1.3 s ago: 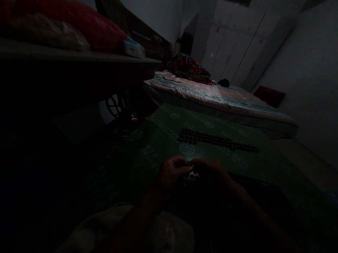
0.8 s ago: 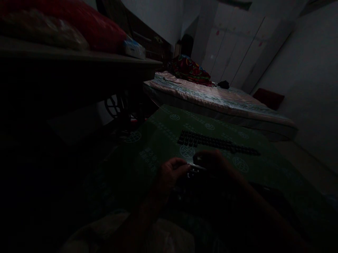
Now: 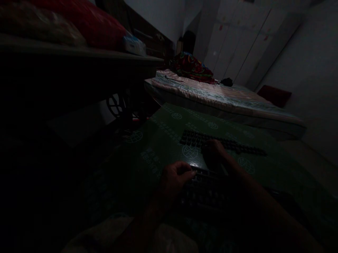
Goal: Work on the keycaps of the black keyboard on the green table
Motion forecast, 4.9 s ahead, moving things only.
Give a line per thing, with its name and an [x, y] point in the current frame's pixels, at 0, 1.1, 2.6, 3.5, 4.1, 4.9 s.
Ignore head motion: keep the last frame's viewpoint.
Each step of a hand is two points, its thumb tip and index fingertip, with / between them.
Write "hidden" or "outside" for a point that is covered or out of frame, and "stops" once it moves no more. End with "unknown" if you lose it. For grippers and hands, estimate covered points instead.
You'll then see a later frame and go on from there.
black keyboard: [227, 197] [235, 201] [246, 202] [244, 204] [241, 204] [232, 196]
wire keycap puller: hidden [234, 154] [222, 172] [231, 168] hidden hidden
black keycap: hidden hidden hidden [219, 177] [206, 170] [210, 146]
left hand: [196, 173]/[192, 172] [200, 179]/[200, 176] [210, 192]/[211, 193] [211, 187]/[215, 186] [206, 178]/[204, 171] [196, 167]/[194, 161]
right hand: [204, 148]/[202, 147] [235, 150]/[226, 157] [215, 187]/[212, 187] [220, 176]/[216, 178] [212, 180]/[203, 171] [210, 148]/[208, 147]

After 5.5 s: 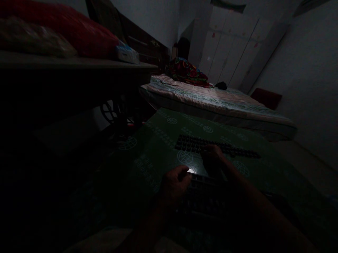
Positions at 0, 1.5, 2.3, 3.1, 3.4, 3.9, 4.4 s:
black keyboard: [224, 202] [233, 207] [232, 205] [233, 204] [234, 205] [235, 206] [237, 208]
wire keycap puller: hidden [235, 171] [221, 175] [223, 173] [229, 171] [231, 171] hidden
black keycap: hidden hidden hidden hidden [217, 179] [217, 177] [202, 175]
left hand: [190, 176]/[191, 172] [203, 193]/[205, 188] [208, 201]/[207, 198] [208, 200]/[212, 194] [211, 197]/[214, 196] [212, 192]/[212, 184] [205, 181]/[200, 177]
right hand: [204, 153]/[201, 151] [239, 165]/[228, 174] [214, 191]/[212, 193] [213, 182]/[211, 186] [217, 178]/[215, 182] [220, 175]/[218, 181] [209, 191]/[200, 182]

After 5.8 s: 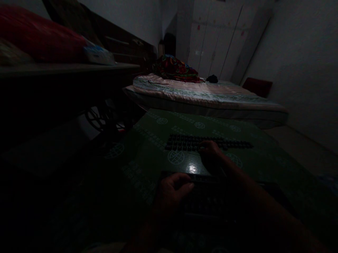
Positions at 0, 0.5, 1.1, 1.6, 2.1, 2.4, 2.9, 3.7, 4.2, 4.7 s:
black keyboard: [219, 202] [220, 201] [226, 202] [224, 202] [226, 201] [224, 202] [224, 201] [226, 202] [226, 204] [222, 204]
wire keycap puller: hidden [221, 147] [223, 179] [218, 177] [212, 177] [211, 174] [218, 173] [228, 173] hidden hidden
black keycap: hidden hidden hidden hidden hidden hidden hidden [212, 180] [201, 178] [193, 177]
left hand: [192, 185]/[190, 181] [194, 186]/[192, 181] [206, 201]/[209, 197] [206, 201]/[206, 201] [204, 202]/[205, 199] [205, 199]/[203, 197] [205, 199]/[206, 196] [207, 194]/[210, 189] [199, 190]/[199, 184] [194, 187]/[190, 181]
right hand: [200, 151]/[199, 148] [221, 141]/[216, 151] [218, 190]/[215, 192] [210, 191]/[208, 192] [207, 193]/[208, 196] [206, 190]/[209, 195] [210, 186]/[210, 192] [215, 183]/[213, 186] [208, 191]/[203, 186] [200, 193]/[193, 185]

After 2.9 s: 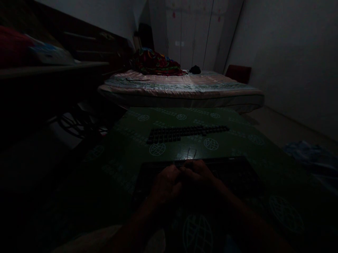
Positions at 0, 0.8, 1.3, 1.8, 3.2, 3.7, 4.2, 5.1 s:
black keyboard: [198, 181] [197, 181] [194, 182] [191, 182] [188, 180] [189, 180] [191, 181] [198, 183]
wire keycap puller: [190, 158] [196, 156] hidden hidden hidden hidden [195, 136] [236, 157]
black keycap: hidden [183, 165] [174, 165] [168, 165] [183, 139] stops
left hand: [180, 182]/[183, 180] [181, 177]/[185, 173] [172, 175]/[172, 170] [166, 173]/[164, 169] [169, 175]/[170, 174] [169, 175]/[170, 174] [171, 175]/[171, 173] outside
right hand: [182, 170]/[184, 175] [185, 166]/[185, 170] [180, 174]/[176, 172] [174, 178]/[168, 172] [184, 141]/[181, 140] [184, 141]/[181, 138] [195, 133]/[192, 140] [253, 134]/[235, 143]

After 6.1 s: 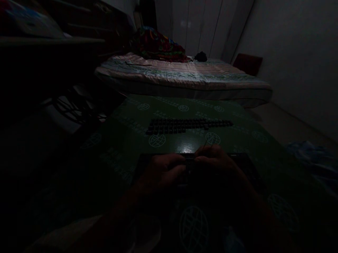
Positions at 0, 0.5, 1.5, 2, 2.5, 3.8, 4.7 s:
black keyboard: [194, 175] [192, 176] [193, 175] [188, 174] [180, 172] [184, 174] [185, 174]
wire keycap puller: [203, 149] [193, 158] [250, 149] [240, 148] [209, 146] [183, 160] [190, 150]
left hand: [184, 170]/[187, 171] [183, 177]/[186, 172] [189, 197]/[191, 158] [181, 194]/[185, 156] [179, 188]/[178, 159] [174, 177]/[181, 166] [175, 175]/[181, 166]
right hand: [195, 161]/[195, 161] [190, 168]/[190, 169] [254, 145]/[255, 145] [245, 142]/[245, 143] [211, 141]/[210, 144] [174, 169]/[174, 167] [178, 159]/[179, 163]

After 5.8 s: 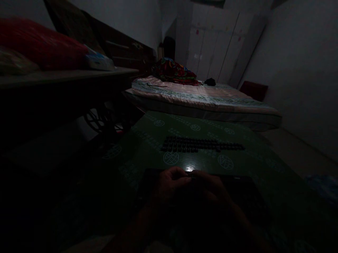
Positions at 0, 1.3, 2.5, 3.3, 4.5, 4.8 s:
black keyboard: [201, 197] [192, 193] [201, 195] stops
wire keycap puller: hidden hidden [220, 168] [206, 177] [211, 171] [216, 169]
black keycap: [191, 174] [202, 150] stops
left hand: [191, 180]/[186, 179] [187, 180]/[188, 182] [198, 196]/[201, 193] [197, 199]/[204, 194] [198, 195]/[204, 191] [200, 190]/[203, 188]
right hand: [198, 184]/[191, 177] [202, 153]/[200, 150] [210, 180]/[209, 178] [202, 190]/[200, 190] [203, 182]/[203, 186] [206, 176]/[206, 180]

